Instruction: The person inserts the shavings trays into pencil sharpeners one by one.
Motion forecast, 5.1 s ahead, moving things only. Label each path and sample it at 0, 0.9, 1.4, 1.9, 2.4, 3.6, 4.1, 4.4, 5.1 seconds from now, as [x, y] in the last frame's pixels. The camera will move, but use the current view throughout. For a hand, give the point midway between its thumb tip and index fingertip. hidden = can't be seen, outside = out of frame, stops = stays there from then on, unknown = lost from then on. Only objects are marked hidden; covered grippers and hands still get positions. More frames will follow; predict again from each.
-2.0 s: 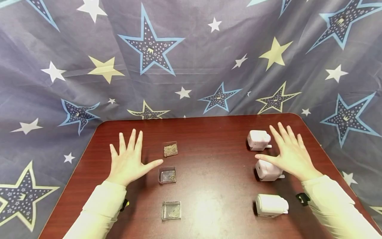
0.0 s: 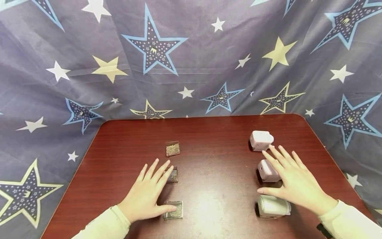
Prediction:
clear green-tinted shavings tray: [174, 211] [174, 211] [174, 211] [174, 210] [177, 210] [192, 207] [198, 207] [203, 206] [214, 206]
left hand: [170, 186] [167, 205] [166, 207] [165, 210] [167, 210] [181, 206] [188, 206] [193, 205] [203, 205]
right hand: [255, 170] [251, 187] [252, 192] [254, 197] [259, 209] stops

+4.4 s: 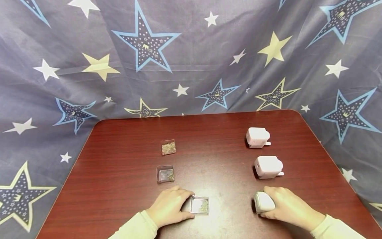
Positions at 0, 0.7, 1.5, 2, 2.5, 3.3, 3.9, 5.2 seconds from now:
clear green-tinted shavings tray: [199, 205] [210, 204] [218, 203] [221, 202] [227, 201] [236, 202] [244, 202] [250, 203]
left hand: [189, 204] [199, 203] [207, 202] [211, 201] [216, 199] [225, 201] [233, 200] [243, 204]

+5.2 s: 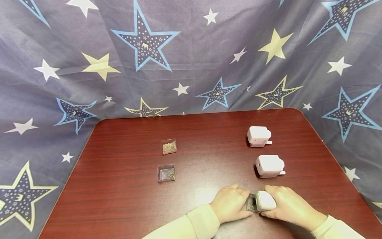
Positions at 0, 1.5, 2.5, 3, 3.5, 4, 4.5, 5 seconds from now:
left hand: [244, 204] [250, 205] [250, 202] [243, 203] [227, 189] [212, 176] [190, 167] [170, 165]
right hand: [259, 206] [258, 206] [256, 206] [252, 196] [250, 185] [251, 172] [253, 166] [255, 162]

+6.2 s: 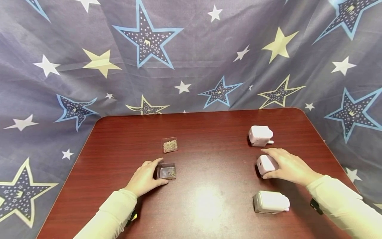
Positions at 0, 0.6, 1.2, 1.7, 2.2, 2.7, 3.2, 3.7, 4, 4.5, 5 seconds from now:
clear purple-tinted shavings tray: [167, 171] [168, 172] [173, 170] [183, 169] [189, 169] [194, 169] [200, 170] [206, 171] [210, 172] [215, 171] [220, 171]
left hand: [162, 168] [161, 171] [166, 170] [175, 170] [181, 170] [186, 170] [192, 170] [198, 171] [202, 171] [206, 171] [211, 171]

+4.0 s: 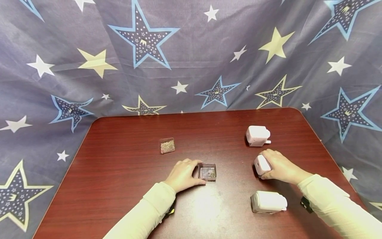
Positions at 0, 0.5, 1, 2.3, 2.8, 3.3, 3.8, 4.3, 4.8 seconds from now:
clear purple-tinted shavings tray: [207, 173] [211, 173] [217, 173] [234, 172] [238, 172] [242, 171] [247, 170] [250, 170] [252, 170]
left hand: [199, 172] [203, 172] [209, 172] [225, 171] [229, 171] [233, 170] [236, 171] [240, 172] [243, 171]

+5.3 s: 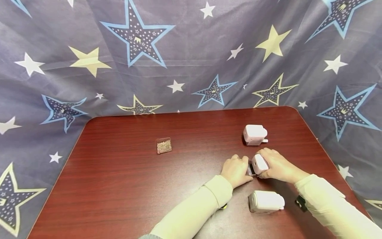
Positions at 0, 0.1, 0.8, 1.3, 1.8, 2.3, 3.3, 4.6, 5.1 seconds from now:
left hand: [242, 170] [244, 171] [248, 170] [249, 171] [245, 162] [222, 148] [159, 144] stops
right hand: [252, 167] [253, 167] [253, 166] [252, 167] [248, 164] [244, 148] [245, 133] stops

